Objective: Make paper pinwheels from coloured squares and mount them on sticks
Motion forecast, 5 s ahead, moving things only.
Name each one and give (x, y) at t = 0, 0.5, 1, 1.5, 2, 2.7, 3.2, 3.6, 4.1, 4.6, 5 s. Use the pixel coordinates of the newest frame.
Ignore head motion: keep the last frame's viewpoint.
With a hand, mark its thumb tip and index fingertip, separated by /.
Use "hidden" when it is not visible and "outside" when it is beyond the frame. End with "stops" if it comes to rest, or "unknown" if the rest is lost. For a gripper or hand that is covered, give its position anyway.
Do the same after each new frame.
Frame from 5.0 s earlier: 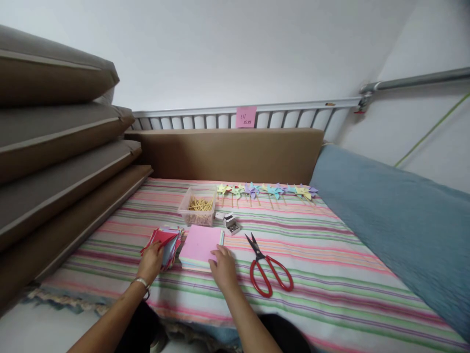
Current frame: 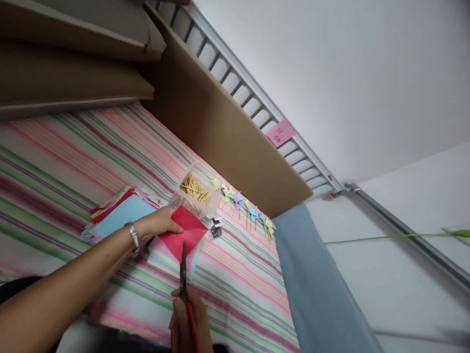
red paper square: (183, 231) (183, 233) (183, 233) (183, 233) (182, 229) (186, 256) (208, 238) (193, 226) (187, 214) (183, 213) (182, 214)
red-handled scissors: (185, 301) (184, 299) (184, 298) (185, 298) (184, 307) (217, 258) (233, 253) (222, 253) (210, 263) (205, 268) (202, 268)
left hand: (185, 232)/(189, 225) (184, 234)/(188, 227) (185, 233)/(188, 226) (185, 233)/(189, 227) (184, 229)/(187, 223) (190, 256)/(196, 249) (207, 234)/(209, 234) (199, 227)/(195, 221) (192, 216)/(189, 214) (186, 215)/(185, 212) (186, 214)/(185, 213)

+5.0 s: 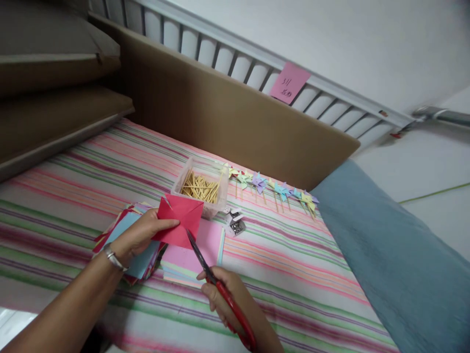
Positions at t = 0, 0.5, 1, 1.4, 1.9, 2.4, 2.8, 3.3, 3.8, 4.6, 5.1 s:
red paper square: (179, 222) (180, 223) (180, 224) (180, 225) (180, 224) (207, 283) (226, 250) (200, 235) (186, 224) stops
red-handled scissors: (216, 281) (215, 282) (214, 283) (214, 283) (238, 282) (239, 265) (257, 261) (236, 263) (220, 281) stops
left hand: (183, 221)/(184, 219) (183, 223)/(185, 219) (183, 224)/(183, 222) (182, 225)/(184, 221) (182, 224)/(184, 219) (211, 285)/(215, 283) (221, 252)/(227, 249) (203, 233)/(203, 229) (190, 221)/(188, 220) stops
right hand: (201, 286)/(198, 281) (199, 286)/(197, 279) (197, 287)/(197, 282) (196, 289)/(197, 282) (228, 292)/(219, 280) (223, 271)/(224, 250) (247, 252)/(251, 241) (221, 258)/(224, 243) (203, 283)/(202, 274) (203, 285)/(201, 281) (203, 285)/(200, 281)

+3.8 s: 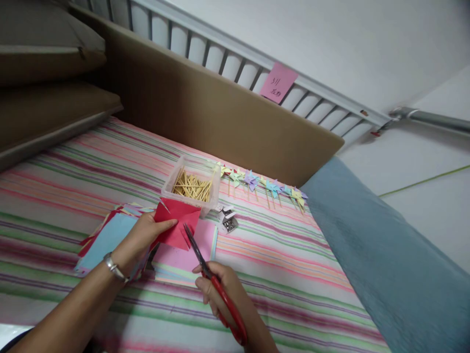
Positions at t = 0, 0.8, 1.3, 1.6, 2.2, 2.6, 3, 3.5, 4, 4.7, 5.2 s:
red paper square: (177, 223) (176, 222) (177, 224) (177, 225) (175, 222) (185, 238) (199, 272) (201, 247) (179, 226) stops
red-handled scissors: (211, 277) (210, 280) (210, 280) (210, 280) (211, 278) (248, 264) (233, 262) (235, 255) (218, 275) (220, 283) (219, 284)
left hand: (181, 220)/(180, 219) (179, 221)/(178, 219) (179, 222)/(179, 220) (179, 222)/(179, 221) (178, 220)/(176, 218) (187, 235)/(187, 233) (204, 268)/(205, 268) (208, 246)/(212, 240) (184, 224)/(184, 221) (184, 226)/(185, 220) (183, 228)/(184, 225)
right hand: (195, 280)/(194, 273) (194, 283)/(193, 280) (195, 282)/(192, 280) (194, 283)/(192, 280) (201, 287)/(196, 281) (233, 265)/(232, 245) (218, 265)/(220, 248) (220, 252)/(225, 242) (206, 282)/(203, 273) (205, 288)/(202, 285) (205, 290)/(202, 289)

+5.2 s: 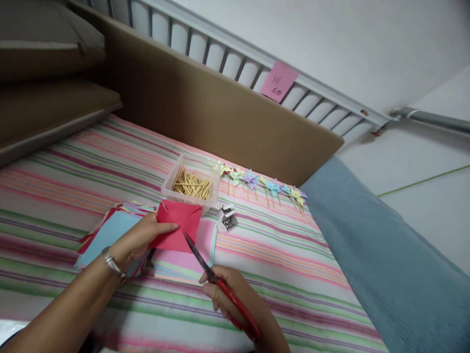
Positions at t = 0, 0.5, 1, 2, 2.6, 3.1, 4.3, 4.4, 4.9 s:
red paper square: (179, 227) (180, 228) (179, 227) (178, 227) (176, 222) (178, 224) (198, 231) (199, 231) (200, 235)
red-handled scissors: (218, 281) (217, 280) (217, 281) (214, 281) (233, 279) (233, 274) (251, 269) stops
left hand: (183, 225)/(184, 222) (184, 227)/(186, 221) (183, 227)/(184, 221) (182, 227)/(183, 222) (181, 220)/(182, 216) (182, 222)/(185, 218) (196, 228)/(198, 227) (196, 228)/(197, 228) (197, 231)/(194, 232)
right hand: (204, 287)/(201, 286) (203, 287)/(200, 284) (202, 288)/(199, 284) (202, 289)/(199, 284) (234, 286)/(221, 278) (237, 275)/(225, 262) (212, 227)/(209, 228) (214, 227)/(210, 229) (215, 228)/(211, 224)

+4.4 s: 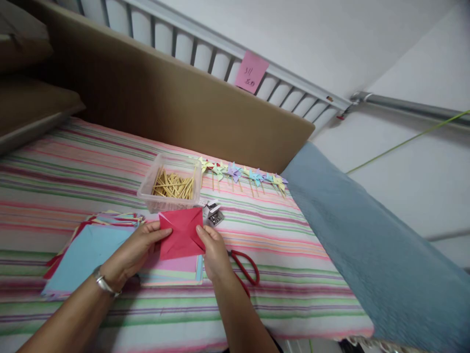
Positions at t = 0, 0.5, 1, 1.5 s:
red paper square: (181, 232) (182, 236) (195, 239) (176, 235)
left hand: (177, 230)/(179, 230) (178, 233)/(176, 234) (180, 232)/(179, 235) (161, 215)/(182, 220)
right hand: (197, 226)/(194, 228) (197, 227)/(194, 223) (210, 220)/(210, 223) (188, 254)/(177, 254)

